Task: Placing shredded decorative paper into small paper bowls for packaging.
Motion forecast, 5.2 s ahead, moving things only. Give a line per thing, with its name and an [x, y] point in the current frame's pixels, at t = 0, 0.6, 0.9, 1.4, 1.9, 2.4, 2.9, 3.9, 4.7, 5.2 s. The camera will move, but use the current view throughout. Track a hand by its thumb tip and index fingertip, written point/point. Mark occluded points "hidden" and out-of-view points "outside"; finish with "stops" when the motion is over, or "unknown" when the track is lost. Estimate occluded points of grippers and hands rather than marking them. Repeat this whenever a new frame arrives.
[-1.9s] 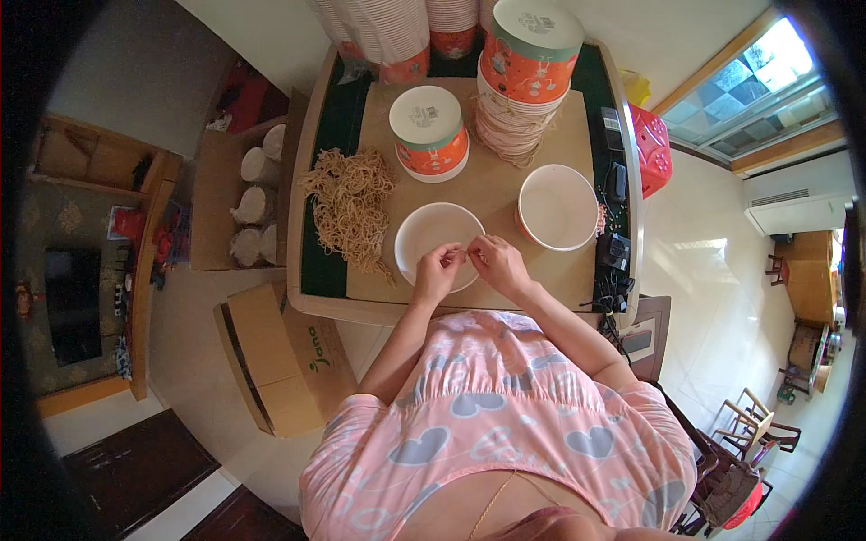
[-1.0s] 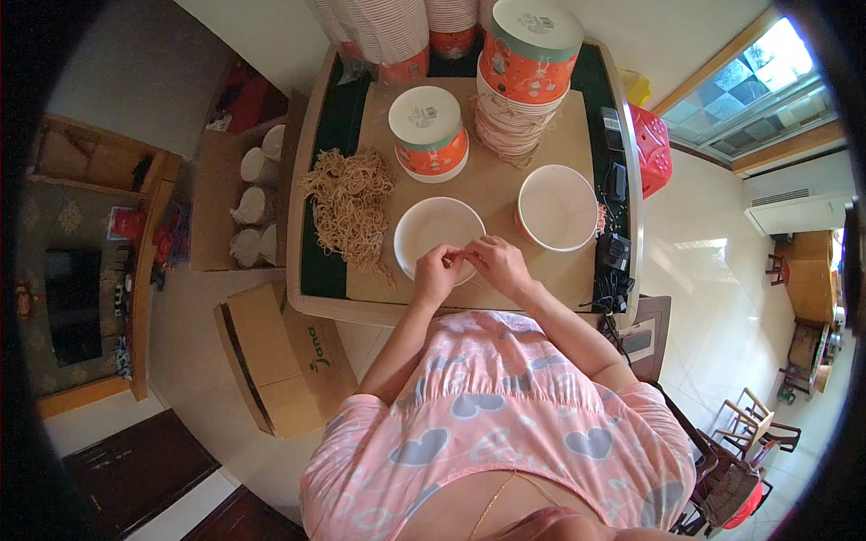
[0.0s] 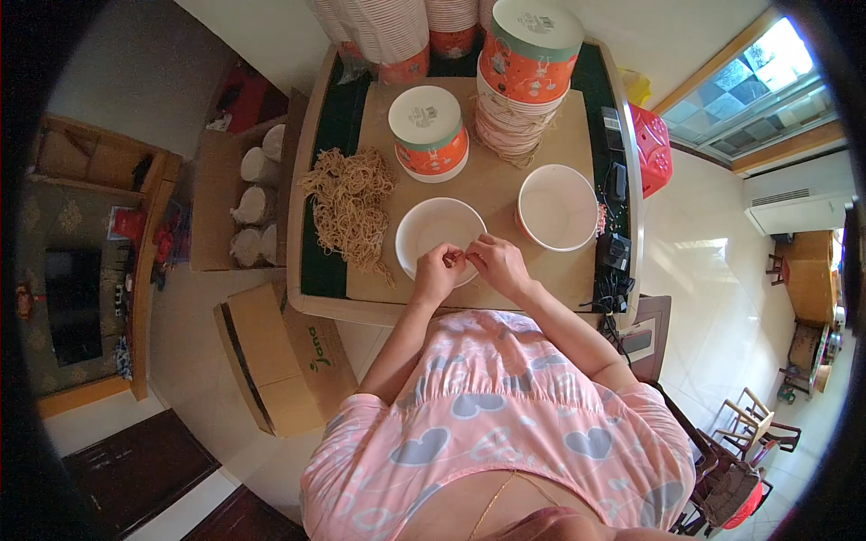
orange paper tub with white interior: [441, 242] [441, 242] [442, 243] [441, 242] [442, 242] [442, 243] [441, 241] [443, 244] [462, 216] [423, 211]
tan paper string: [464, 254] [464, 251] [465, 249] [467, 250] [467, 252] [465, 252] [486, 267] [496, 271] [462, 220] [473, 242]
left hand: [462, 257]/[459, 253] [459, 254]/[457, 250] [461, 253]/[459, 250] [463, 253]/[460, 251] [462, 255]/[459, 252] [462, 254]/[462, 253] [483, 274]/[486, 275] [493, 269]/[497, 268] [439, 241]/[453, 240] [449, 253]/[453, 259]
right hand: [473, 257]/[474, 253] [473, 256]/[475, 253] [475, 254]/[476, 251] [475, 255]/[477, 252] [476, 255]/[476, 253] [474, 257]/[474, 255] [491, 255]/[492, 253] [488, 257]/[492, 239] [460, 290]/[450, 268] [503, 218]/[495, 217]

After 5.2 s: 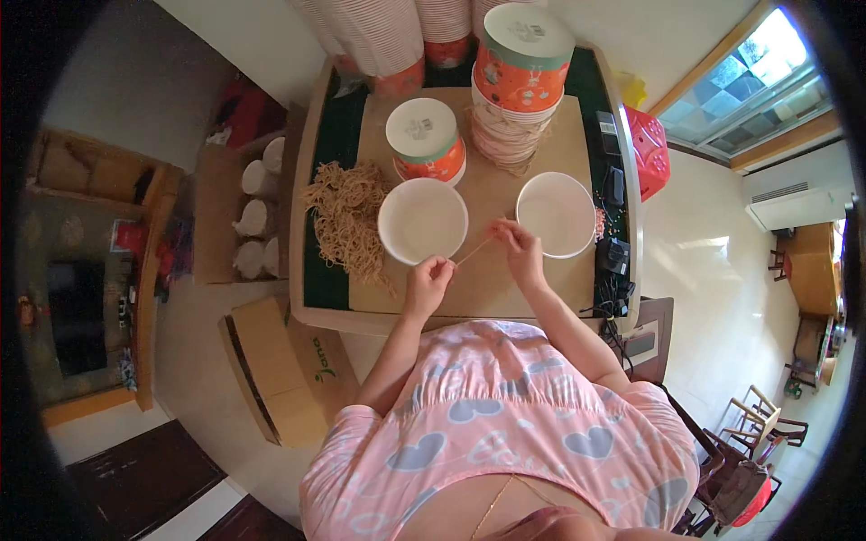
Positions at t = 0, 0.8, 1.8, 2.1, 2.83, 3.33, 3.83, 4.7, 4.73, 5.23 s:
orange paper tub with white interior: [422, 222] [411, 246] [435, 232] [439, 231] [440, 233] [444, 234] [446, 237] [445, 265] stops
left hand: [448, 263]/[452, 269] [456, 253]/[442, 240] [457, 252]/[457, 239] [463, 253]/[464, 241] [468, 254]/[470, 242] [474, 252]/[475, 239] [480, 250]/[485, 245] [478, 262]/[478, 257] stops
right hand: [501, 227]/[493, 227] [496, 258]/[492, 257] [471, 253]/[470, 248] [479, 241]/[477, 236] [484, 246]/[487, 242] [483, 246]/[485, 241] [495, 250]/[496, 247] [495, 262]/[495, 253] stops

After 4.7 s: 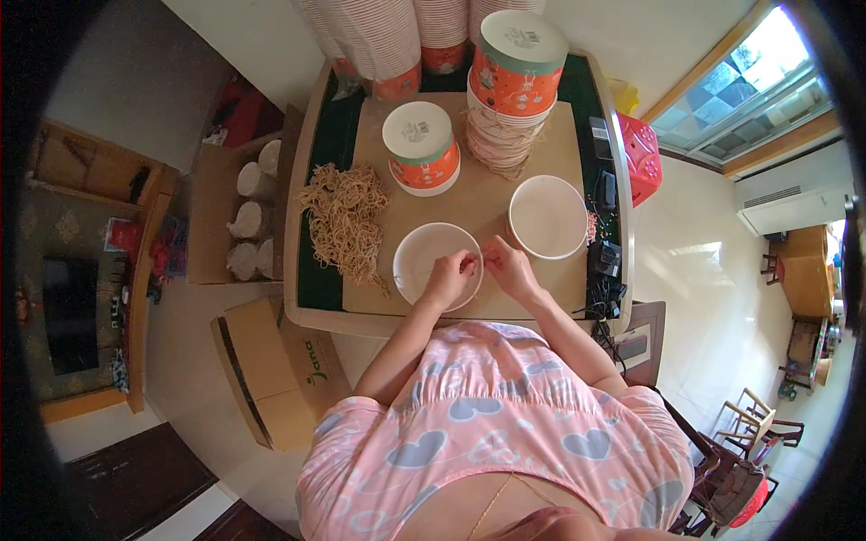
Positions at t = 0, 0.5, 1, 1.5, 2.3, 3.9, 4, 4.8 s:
orange paper tub with white interior: [438, 266] [434, 267] [436, 266] [429, 268] [455, 291] stops
tan paper string: [480, 261] [476, 261] [464, 259] [467, 273] [486, 274] [485, 294] [485, 296] [484, 276]
left hand: [472, 264]/[472, 258] [468, 261]/[469, 261] [449, 262]/[448, 265] [449, 273]/[449, 277] [469, 271]/[470, 275] [476, 311]/[476, 309] [478, 318]/[476, 314] [484, 269]/[484, 279]
right hand: [489, 262]/[489, 253] [486, 263]/[487, 250] [480, 255]/[479, 252] [480, 270]/[480, 274] [492, 259]/[495, 264] [493, 281]/[493, 278] stops

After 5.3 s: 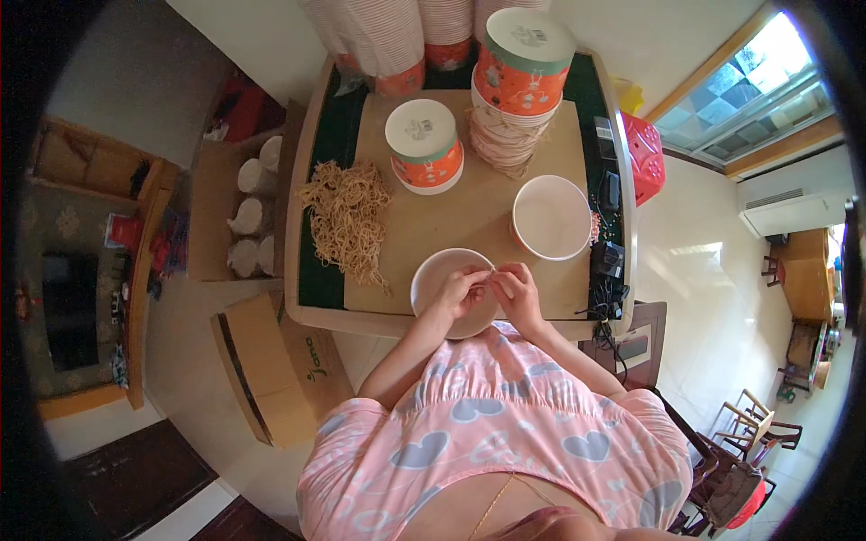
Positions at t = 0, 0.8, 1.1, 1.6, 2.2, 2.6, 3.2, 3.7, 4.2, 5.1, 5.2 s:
tan paper string: [490, 277] [484, 264] [484, 266] [482, 266] [483, 270] [484, 270] [484, 268] [471, 275] stops
left hand: [488, 271]/[488, 275] [485, 274]/[482, 271] [483, 274]/[480, 273] [486, 276]/[482, 275] [482, 275]/[479, 273] [480, 272]/[479, 271] [480, 275]/[478, 274] [467, 276]/[467, 278] stops
right hand: [494, 286]/[496, 280] [491, 263]/[491, 260] [489, 268]/[487, 263] [488, 267]/[487, 264] [488, 275]/[488, 269] [489, 275]/[488, 274] [487, 274]/[485, 271] [480, 282]/[478, 274] stops

